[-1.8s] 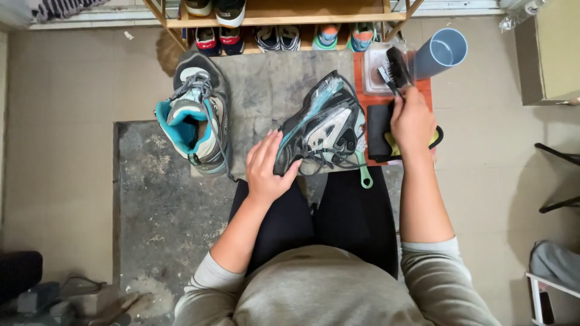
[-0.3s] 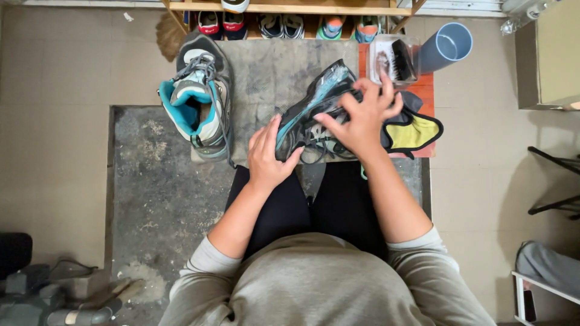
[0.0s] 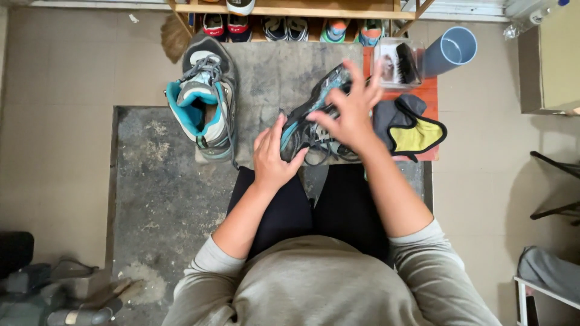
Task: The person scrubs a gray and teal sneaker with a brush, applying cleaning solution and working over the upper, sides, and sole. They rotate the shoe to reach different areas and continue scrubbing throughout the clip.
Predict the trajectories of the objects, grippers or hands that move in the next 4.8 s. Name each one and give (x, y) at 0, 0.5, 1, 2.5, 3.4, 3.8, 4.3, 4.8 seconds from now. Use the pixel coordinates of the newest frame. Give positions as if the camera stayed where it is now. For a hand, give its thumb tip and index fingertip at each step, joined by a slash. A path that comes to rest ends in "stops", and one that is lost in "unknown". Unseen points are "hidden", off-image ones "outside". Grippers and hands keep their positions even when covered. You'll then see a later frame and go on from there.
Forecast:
small black scrubbing brush: (330, 110) (344, 92) (318, 119) (319, 128) (326, 123) (344, 109) (329, 128) (334, 127)
left hand: (306, 147)/(282, 119) (307, 148)/(269, 117) (308, 149)/(268, 118) (310, 150)/(273, 116) (308, 148)/(289, 120) stops
right hand: (312, 114)/(330, 106) (324, 90)/(346, 94) (299, 126)/(316, 121) (297, 130)/(318, 128) (305, 126)/(325, 122) (321, 113)/(341, 106) (308, 139)/(326, 127) (311, 138)/(330, 131)

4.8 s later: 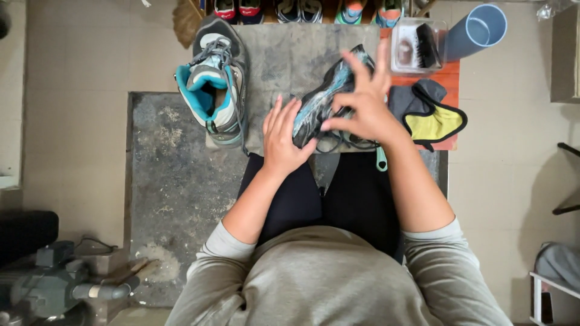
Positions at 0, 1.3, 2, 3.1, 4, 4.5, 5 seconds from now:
gray and teal sneaker: (333, 101) (336, 100) (337, 101) (348, 101) stops
small black scrubbing brush: (344, 112) (351, 116) (359, 110) (385, 115) (384, 117) (383, 127) (383, 128)
left hand: (315, 137)/(300, 103) (318, 133)/(301, 102) (316, 134)/(301, 103) (328, 143)/(329, 102) (343, 139)/(365, 89) (343, 140)/(358, 111) (339, 136)/(347, 111)
right hand: (320, 124)/(340, 116) (327, 122)/(350, 115) (334, 116)/(356, 111) (367, 119)/(382, 114) (368, 120)/(380, 118) (367, 131)/(381, 126) (367, 132)/(380, 128)

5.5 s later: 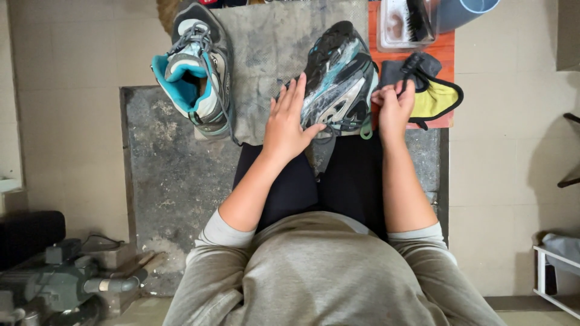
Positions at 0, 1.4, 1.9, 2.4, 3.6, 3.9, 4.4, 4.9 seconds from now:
gray and teal sneaker: (337, 87) (325, 77) (299, 95) (292, 92) (290, 84) stops
small black scrubbing brush: (402, 83) (348, 85) (362, 70) (326, 50) (299, 34) (298, 24) (288, 33) (292, 38)
left hand: (323, 126)/(303, 73) (323, 123)/(304, 81) (285, 131)/(271, 87) (291, 116)/(264, 72) (289, 112)/(265, 70) (290, 112)/(264, 70) (290, 112)/(264, 70) (290, 113)/(260, 71)
right hand: (385, 90)/(397, 90) (319, 95)/(354, 70) (353, 69)/(370, 74) (305, 47)/(337, 48) (272, 45)/(306, 35) (271, 26)/(307, 19) (262, 45)/(296, 29) (264, 48)/(296, 33)

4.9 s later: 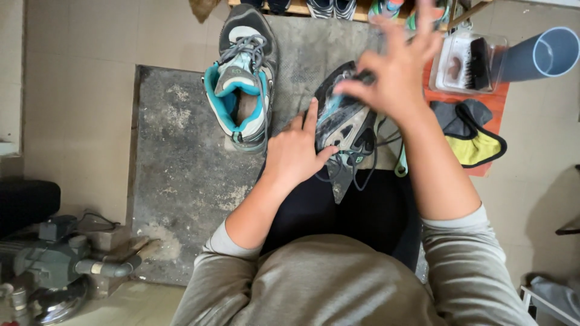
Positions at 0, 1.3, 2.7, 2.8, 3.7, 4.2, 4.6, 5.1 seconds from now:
gray and teal sneaker: (343, 121) (327, 132) (345, 120) stops
small black scrubbing brush: (362, 79) (341, 107) (391, 74) (383, 84) (379, 80) (369, 94) (373, 90) (384, 82)
left hand: (336, 148)/(313, 99) (334, 145)/(291, 93) (337, 143)/(310, 104) (336, 143)/(310, 106) (336, 140)/(313, 105) stops
right hand: (334, 87)/(364, 71) (303, 118)/(330, 109) (362, 67)/(385, 76) (355, 84)/(378, 89) (351, 87)/(372, 82) (343, 106)/(362, 95) (346, 95)/(365, 91) (357, 79)/(374, 87)

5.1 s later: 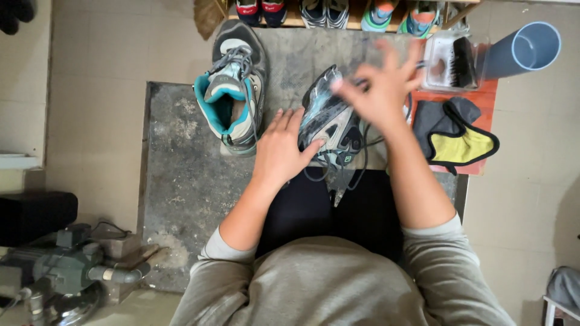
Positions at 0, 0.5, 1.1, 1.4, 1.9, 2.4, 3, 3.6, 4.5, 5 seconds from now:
gray and teal sneaker: (330, 121) (330, 121) (328, 121) (327, 122) (326, 127) (319, 124) (311, 135) (331, 119) (315, 115) (318, 126)
small black scrubbing brush: (361, 83) (368, 77) (360, 76) (347, 80) (333, 111) (360, 106) (352, 136) (346, 140) (317, 137) (331, 109)
left hand: (321, 141)/(301, 109) (320, 140)/(300, 108) (320, 140)/(300, 108) (318, 141)/(299, 109) (319, 143)/(299, 111) (312, 142)/(294, 114) (292, 168)/(264, 145) (313, 151)/(287, 131) (308, 163)/(284, 135) (308, 162)/(283, 134)
right hand: (334, 82)/(354, 89) (342, 72)/(364, 79) (331, 74)/(357, 78) (316, 81)/(348, 78) (310, 118)/(334, 108) (341, 109)/(366, 109) (347, 146)/(358, 136) (351, 140)/(354, 137) (285, 149)/(323, 138) (300, 120)/(333, 112)

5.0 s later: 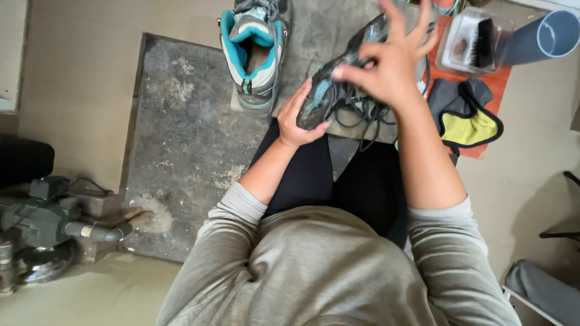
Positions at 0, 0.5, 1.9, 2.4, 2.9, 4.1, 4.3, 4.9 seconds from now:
gray and teal sneaker: (346, 81) (345, 75) (362, 72) (349, 72) (341, 77) stops
small black scrubbing brush: (364, 63) (350, 93) (468, 56) (357, 100) (326, 107) (323, 111) (341, 85) (351, 76)
right hand: (332, 70)/(364, 68) (320, 99)/(354, 94) (470, 74)/(473, 64) (337, 96)/(368, 90) (306, 121)/(316, 88) (300, 121)/(330, 104) (316, 96)/(353, 84) (323, 87)/(363, 78)

